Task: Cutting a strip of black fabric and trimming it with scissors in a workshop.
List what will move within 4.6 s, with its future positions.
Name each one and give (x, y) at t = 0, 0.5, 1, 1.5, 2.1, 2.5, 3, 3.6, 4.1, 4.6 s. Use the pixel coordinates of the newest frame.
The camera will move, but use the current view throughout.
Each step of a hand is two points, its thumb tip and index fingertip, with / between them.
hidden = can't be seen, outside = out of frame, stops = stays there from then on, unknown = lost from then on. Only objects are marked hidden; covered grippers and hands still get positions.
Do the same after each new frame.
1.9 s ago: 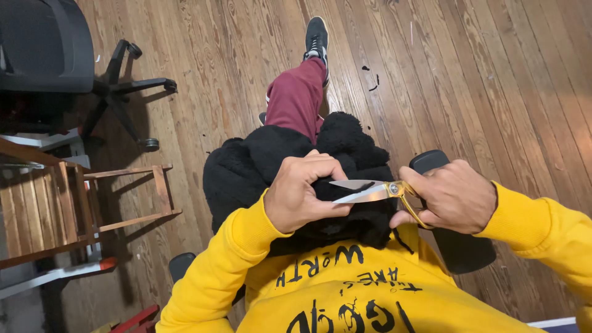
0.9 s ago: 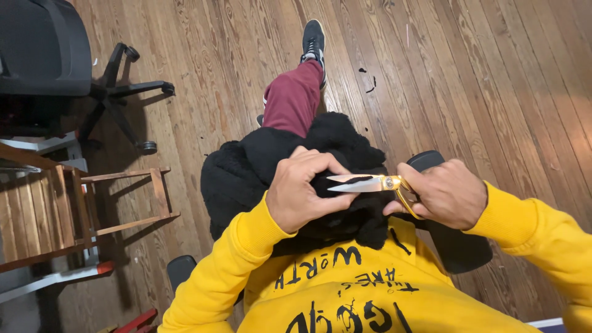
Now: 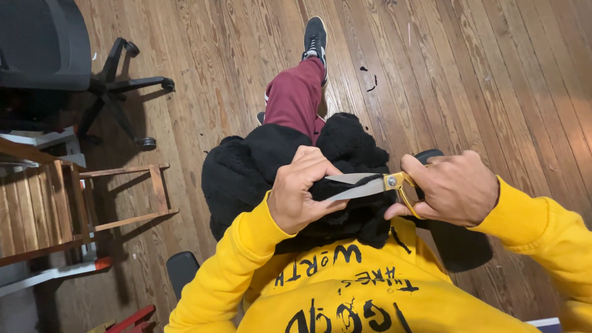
gold-handled scissors: (390, 181) (390, 182) (386, 182) (383, 185) (388, 181) (389, 178) (387, 179) (379, 165) (443, 83) (428, 76)
black fleece fabric: (273, 171) (274, 173) (274, 173) (274, 174) (273, 172) (274, 171) (273, 172) (273, 179) (310, 179) (285, 184)
left hand: (346, 199)/(336, 181) (349, 199)/(334, 184) (350, 200)/(336, 181) (352, 203)/(339, 184) (362, 199)/(354, 160) (347, 193)/(344, 175) (348, 196)/(336, 181) (346, 182)/(331, 168) (302, 201)/(289, 184) (270, 246)/(253, 215)
right hand: (386, 216)/(417, 172) (387, 212)/(414, 174) (385, 209)/(409, 175) (383, 212)/(406, 177) (386, 212)/(406, 177) (386, 212)/(410, 173) (386, 207)/(413, 174) (375, 197)/(395, 169) (419, 105)/(427, 107) (391, 116)/(413, 98)

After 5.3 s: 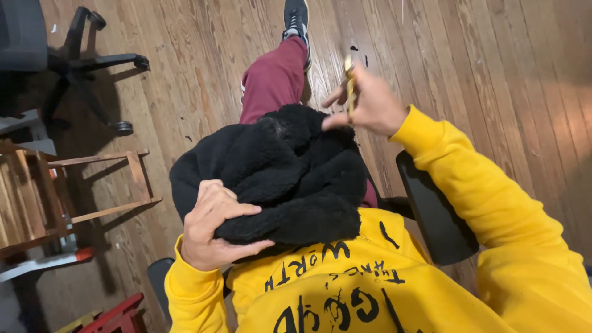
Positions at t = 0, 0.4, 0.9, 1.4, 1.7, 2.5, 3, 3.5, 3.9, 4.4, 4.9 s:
gold-handled scissors: (349, 68) (377, 35) (347, 68) (401, 144) (391, 211) (372, 137) (361, 153) (428, 57) (384, 112) (334, 109) (419, 38)
black fleece fabric: (276, 178) (272, 173) (274, 171) (273, 152) (276, 153) (272, 157) (269, 162) (276, 168) (276, 162) (280, 172) (279, 176)
left hand: (272, 239)/(252, 210) (273, 240)/(252, 215) (277, 240)/(254, 215) (273, 221)/(250, 196) (276, 221)/(256, 195) (275, 226)/(254, 201) (276, 231)/(255, 207) (270, 246)/(257, 228) (273, 237)/(247, 206) (274, 236)/(251, 209) (257, 252)/(247, 218)
right hand: (326, 121)/(339, 83) (358, 68)/(369, 48) (336, 97)/(356, 77) (389, 206)/(403, 160) (387, 224)/(403, 199) (347, 165)/(369, 136) (337, 177)/(358, 153) (396, 84)/(422, 69) (342, 144)/(356, 114) (311, 137)/(328, 113) (394, 62)/(424, 48)

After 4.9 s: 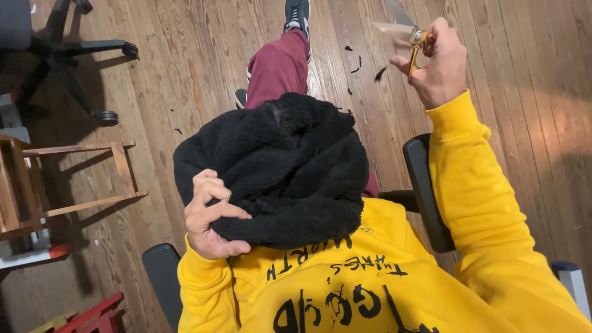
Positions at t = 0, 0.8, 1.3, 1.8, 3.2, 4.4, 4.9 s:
gold-handled scissors: (417, 37) (329, 102) (417, 27) (459, 52) (271, 238) (221, 304) (221, 304)
black fleece fabric: (276, 172) (278, 188) (281, 178) (247, 208) (22, 234) (178, 210) (179, 204)
left hand: (253, 250)/(242, 215) (252, 249)/(248, 230) (274, 246)/(246, 206) (206, 235)/(176, 234) outside (278, 181)/(219, 92) (254, 192)/(237, 197)
right hand: (391, 60)/(422, 47) (295, 144)/(317, 114) (405, 38)/(403, 49) (467, 58)/(437, 63) (302, 239)/(291, 222) (287, 134)/(277, 120) (285, 180)/(266, 150)

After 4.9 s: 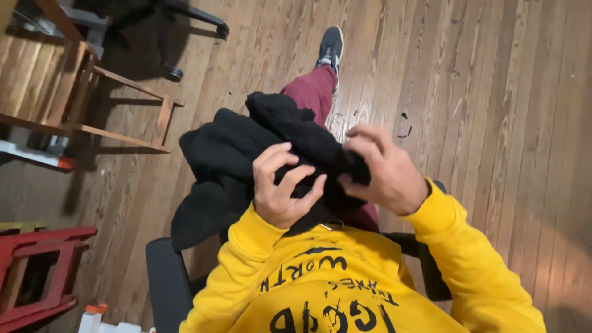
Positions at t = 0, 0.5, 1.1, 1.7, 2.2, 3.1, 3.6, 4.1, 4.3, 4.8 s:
black fleece fabric: (254, 157) (272, 155) (276, 155) (280, 151) (277, 145) (265, 146) (243, 136) (268, 140) (270, 139) (295, 135)
left hand: (320, 172)/(310, 169) (351, 173)/(340, 160) (338, 173)/(338, 166) (261, 157)/(261, 145) (253, 148)/(271, 135) (335, 173)/(324, 173) (330, 164)/(320, 125) (359, 163)/(345, 154) (347, 160)/(335, 160) (282, 130)/(261, 108)
right hand: (344, 175)/(347, 142) (364, 161)/(363, 143) (371, 153)/(348, 154) (477, 93)/(457, 118) (355, 176)/(346, 156) (405, 130)/(422, 117) (418, 119)/(417, 93) (360, 156)/(350, 141) (384, 121)/(382, 107) (431, 81)/(425, 78)

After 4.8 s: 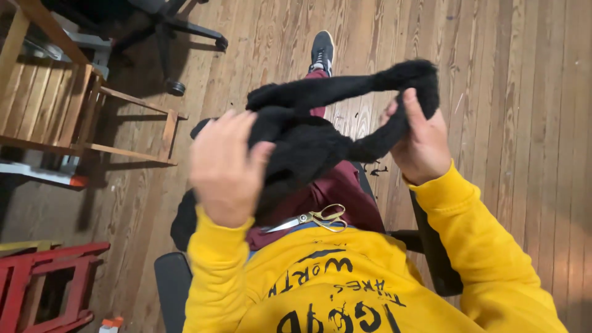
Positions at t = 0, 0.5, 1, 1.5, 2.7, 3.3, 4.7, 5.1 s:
black fleece fabric: (287, 148) (255, 142) (275, 155) (274, 160) (275, 154) (277, 158) (282, 152) (269, 147)
left hand: (272, 142)/(252, 122) (344, 162)/(336, 152) (388, 164)/(380, 156) (327, 167)/(325, 169) (349, 175)/(330, 173) (222, 171)/(210, 179) (340, 178)/(333, 170) (326, 162)/(327, 150)
right hand: (412, 93)/(406, 90) (351, 154)/(355, 129) (404, 141)/(405, 136) (475, 103)/(452, 116) (354, 160)/(353, 156) (471, 87)/(461, 93) (414, 99)/(412, 102) (351, 158)/(358, 145)

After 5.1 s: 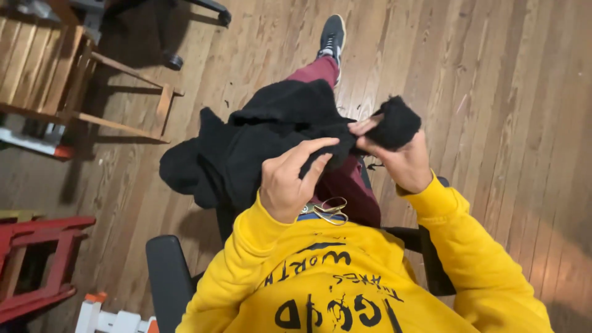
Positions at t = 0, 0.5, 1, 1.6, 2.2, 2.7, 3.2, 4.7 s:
black fleece fabric: (268, 139) (252, 135) (275, 150) (267, 147) (264, 159) (263, 160) (259, 164) (280, 164)
left hand: (330, 156)/(331, 143) (305, 150)/(314, 137) (348, 184)/(344, 171) (354, 177)/(354, 166) (350, 178)/(350, 167) (356, 187)/(353, 177) (319, 154)/(316, 146) (373, 207)/(375, 180)
right hand: (355, 150)/(363, 136) (359, 151)/(362, 140) (406, 124)/(400, 122) (413, 202)/(421, 169) (356, 188)/(363, 163) (373, 177)/(373, 153) (356, 204)/(360, 167) (396, 182)/(378, 180)

